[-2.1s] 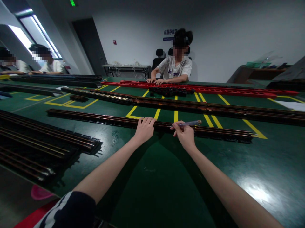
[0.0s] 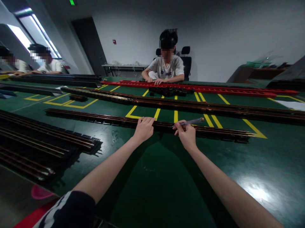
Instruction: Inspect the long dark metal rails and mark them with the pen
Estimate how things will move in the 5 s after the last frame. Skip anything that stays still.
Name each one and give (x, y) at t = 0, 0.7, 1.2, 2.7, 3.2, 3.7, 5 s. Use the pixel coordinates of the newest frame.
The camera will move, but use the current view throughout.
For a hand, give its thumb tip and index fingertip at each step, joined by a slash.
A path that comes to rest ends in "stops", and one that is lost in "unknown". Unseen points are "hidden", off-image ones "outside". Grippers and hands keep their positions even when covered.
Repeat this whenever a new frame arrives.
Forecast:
long dark metal rail bundle: (147, 124) (147, 124) (147, 124) (143, 123) (140, 123) (138, 124) (135, 123)
left hand: (150, 125)/(156, 120) (158, 127)/(157, 121) (158, 127)/(157, 121) (155, 125)/(157, 122) (153, 126)/(158, 120) (151, 125)/(158, 121) (149, 125)/(156, 121)

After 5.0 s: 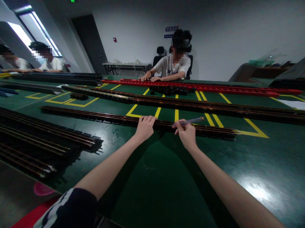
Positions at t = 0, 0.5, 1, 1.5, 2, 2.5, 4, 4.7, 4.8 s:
long dark metal rail bundle: (135, 122) (135, 122) (135, 121) (135, 121) (135, 122) (135, 122) (127, 121) stops
left hand: (150, 124)/(157, 120) (150, 124)/(157, 120) (158, 126)/(159, 119) (160, 126)/(158, 120) (159, 125)/(158, 120) (159, 125)/(158, 120) (152, 125)/(160, 119) stops

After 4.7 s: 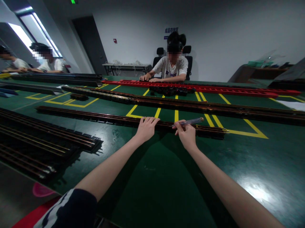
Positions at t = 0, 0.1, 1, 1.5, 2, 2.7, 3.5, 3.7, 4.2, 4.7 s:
left hand: (152, 125)/(159, 120) (152, 125)/(159, 120) (150, 124)/(157, 120) (150, 125)/(157, 120) (150, 125)/(157, 120) (151, 124)/(157, 120) (161, 128)/(157, 121) (160, 127)/(157, 121) (159, 126)/(157, 121) (158, 125)/(156, 120)

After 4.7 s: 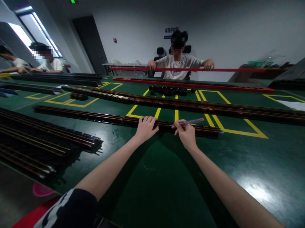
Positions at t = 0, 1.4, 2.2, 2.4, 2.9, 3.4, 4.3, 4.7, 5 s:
long dark metal rail bundle: (121, 120) (115, 119) stops
right hand: (175, 121)/(173, 125) (174, 120)/(173, 125) (175, 120)/(174, 125) (175, 120)/(175, 125) (177, 119)/(177, 125) (178, 119)/(177, 125) stops

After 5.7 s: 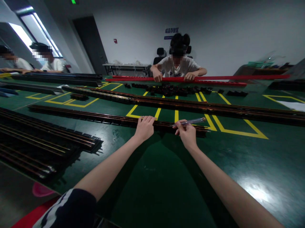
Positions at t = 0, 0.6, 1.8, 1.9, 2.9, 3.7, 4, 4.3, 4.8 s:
long dark metal rail bundle: (111, 118) (110, 119) (105, 118) (105, 118) (102, 117) stops
left hand: (151, 124)/(157, 120) (158, 126)/(157, 121) (154, 124)/(159, 120) (154, 124)/(159, 120) (153, 125)/(158, 120) stops

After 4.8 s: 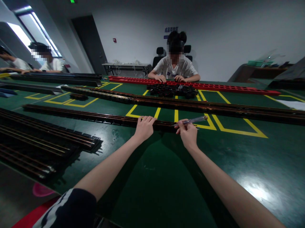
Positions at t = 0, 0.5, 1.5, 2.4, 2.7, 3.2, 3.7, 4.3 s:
long dark metal rail bundle: (101, 117) (101, 117) (101, 117) (101, 117) (101, 117) (98, 117) (94, 116) (94, 116)
left hand: (150, 124)/(156, 120) (151, 124)/(157, 119) (160, 127)/(157, 121) (160, 126)/(156, 120) (159, 126)/(157, 121) (157, 125)/(156, 120) (153, 124)/(157, 119) (152, 124)/(158, 119)

